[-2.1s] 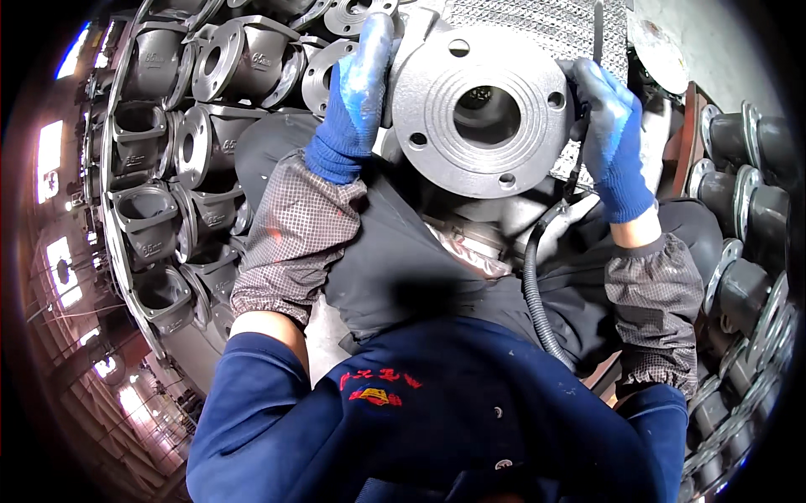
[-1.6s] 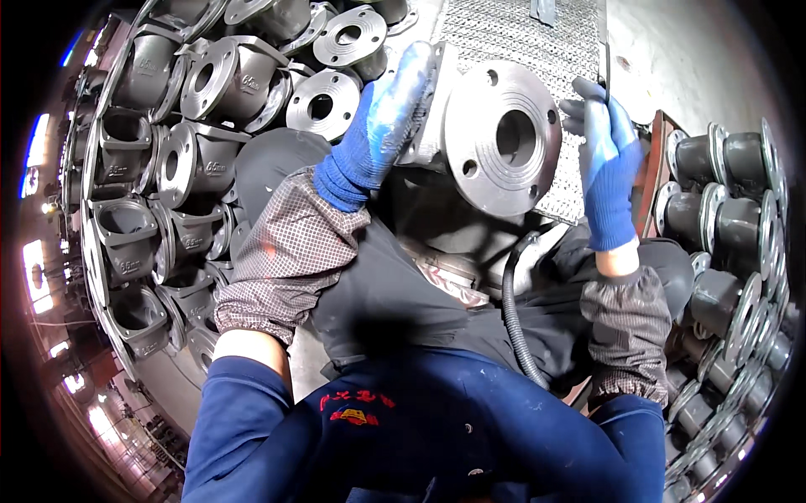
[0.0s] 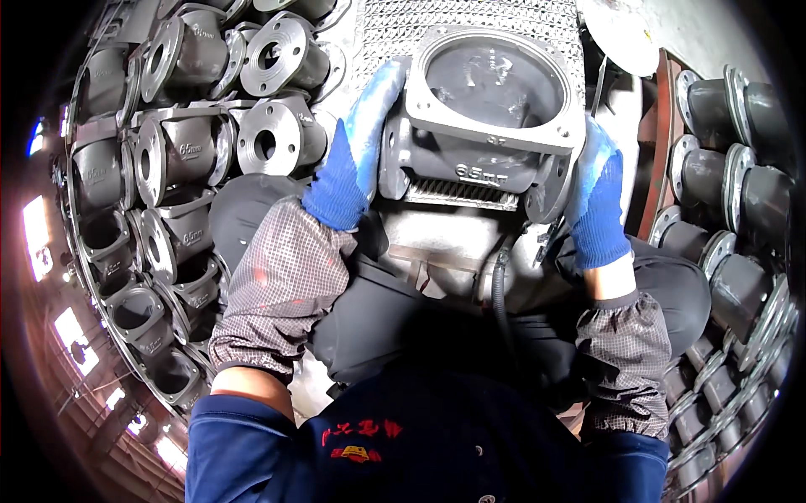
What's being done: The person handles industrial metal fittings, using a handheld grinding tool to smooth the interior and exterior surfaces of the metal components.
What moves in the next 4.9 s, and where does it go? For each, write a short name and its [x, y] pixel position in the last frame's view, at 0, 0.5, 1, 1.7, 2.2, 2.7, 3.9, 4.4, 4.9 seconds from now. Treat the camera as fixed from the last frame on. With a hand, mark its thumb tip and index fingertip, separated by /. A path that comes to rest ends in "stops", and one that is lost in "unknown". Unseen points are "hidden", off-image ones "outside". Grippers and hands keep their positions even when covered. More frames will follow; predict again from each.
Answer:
gray cast metal flanged valve body: [479, 119] [482, 121] [460, 127] [457, 155] [462, 157] [443, 163] [468, 141] [465, 141] [444, 164]
long thin metal scraper blade: [586, 151] [587, 158] [556, 188] hidden hidden [655, 189] [659, 118] [650, 114] [640, 124]
left hand: [396, 87]/[408, 67] [395, 97]/[401, 67] [373, 121]/[370, 81] [386, 164]/[401, 137] [421, 157]/[404, 88] [370, 133]/[396, 100] [378, 106]/[371, 62] [383, 109]/[377, 70] [380, 130]/[409, 84]
right hand: [576, 131]/[569, 117] [578, 148]/[577, 124] [559, 165]/[543, 147] [547, 187]/[541, 167] [538, 133]/[546, 127] [642, 146]/[610, 146] [659, 122]/[653, 97] [652, 121]/[640, 100] [645, 133]/[618, 104]

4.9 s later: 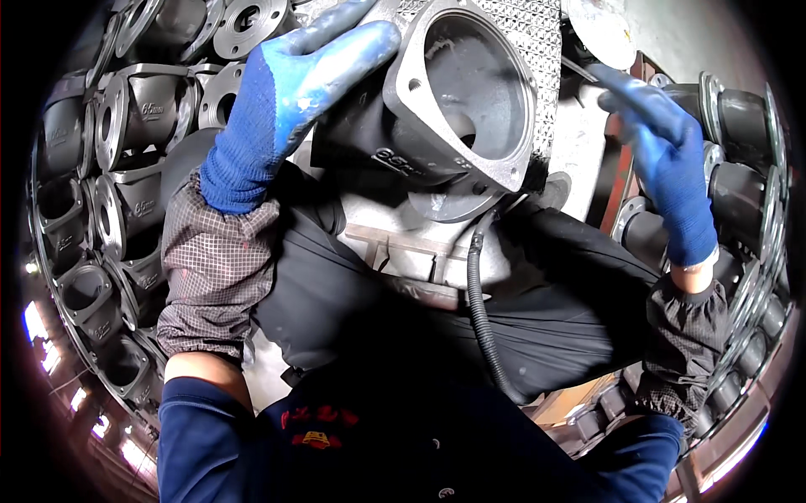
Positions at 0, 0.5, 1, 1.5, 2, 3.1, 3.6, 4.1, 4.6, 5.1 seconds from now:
long thin metal scraper blade: [623, 101] [576, 107] [581, 101] [591, 98] [577, 94] [595, 128] [588, 93] [579, 89] [586, 87] [583, 83]
left hand: [366, 72]/[407, 26] [373, 73]/[415, 33] [376, 70]/[415, 29] [389, 71]/[426, 38] [397, 65]/[427, 24] [354, 77]/[388, 28] [365, 71]/[413, 27] [393, 64]/[427, 23] [407, 68]/[434, 18] [400, 70]/[429, 23]
right hand: [627, 111]/[604, 79] [530, 106]/[518, 95] [517, 109]/[531, 101] [530, 116]/[531, 103] [518, 117]/[527, 109] [599, 140]/[587, 98] [554, 97]/[536, 82] [540, 95]/[530, 82] [525, 103]/[536, 96] [518, 95]/[538, 91]

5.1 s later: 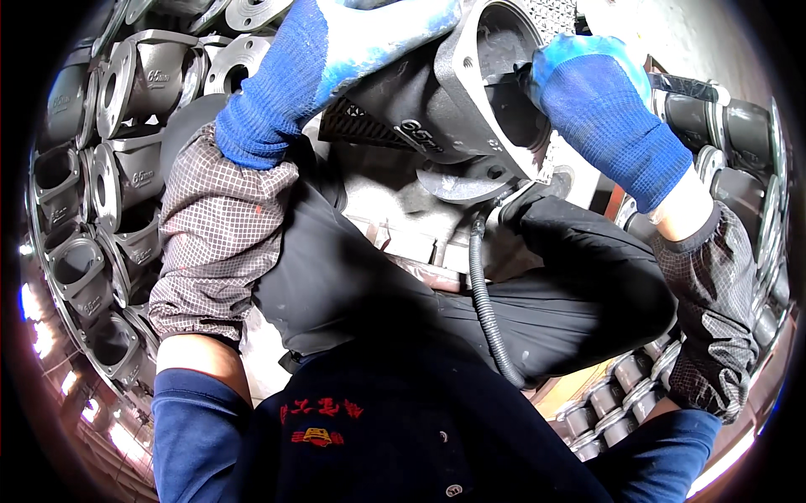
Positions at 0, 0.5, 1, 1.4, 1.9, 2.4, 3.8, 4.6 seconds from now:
gray cast metal flanged valve body: [447, 91] [451, 89] [447, 88] [453, 86] [451, 80] [463, 79] stops
long thin metal scraper blade: [602, 78] [606, 82] [596, 79] [606, 83] [656, 93] [622, 112] [632, 97] [635, 79]
left hand: [434, 41]/[467, 0] [439, 40]/outside [429, 38]/[462, 6] [411, 35]/[461, 4] [401, 36]/[446, 3] [391, 30]/outside [409, 35]/[451, 2] [407, 35]/[453, 2]
right hand: [538, 82]/[558, 81] [542, 91]/[553, 88] [543, 89]/[544, 86] [543, 81]/[554, 77] [650, 85]/[605, 53] [610, 113]/[583, 77] [598, 77]/[574, 63] [601, 58]/[566, 45]

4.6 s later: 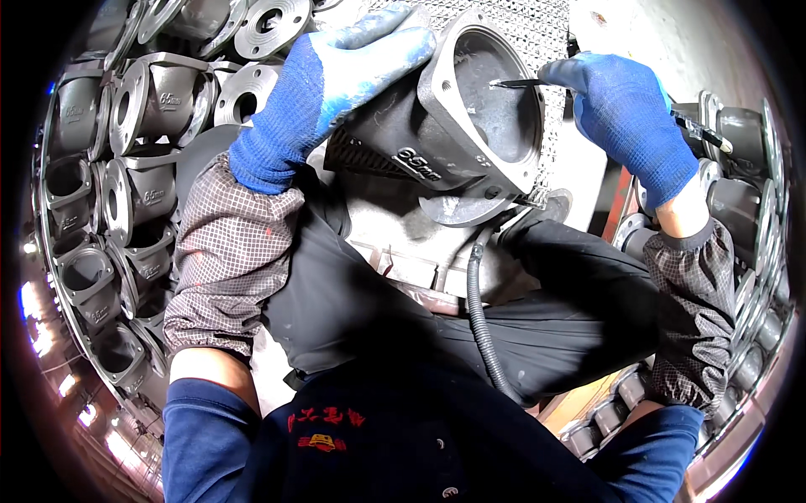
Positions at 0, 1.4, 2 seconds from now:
gray cast metal flanged valve body: [441, 116] [415, 106] [438, 110]
long thin metal scraper blade: [615, 96] [507, 189] [583, 101]
left hand: [391, 74]/[432, 40] [339, 72]/[356, 34] [407, 52]/[385, 21]
right hand: [580, 79]/[546, 69] [510, 142]/[508, 125] [565, 97]/[536, 60]

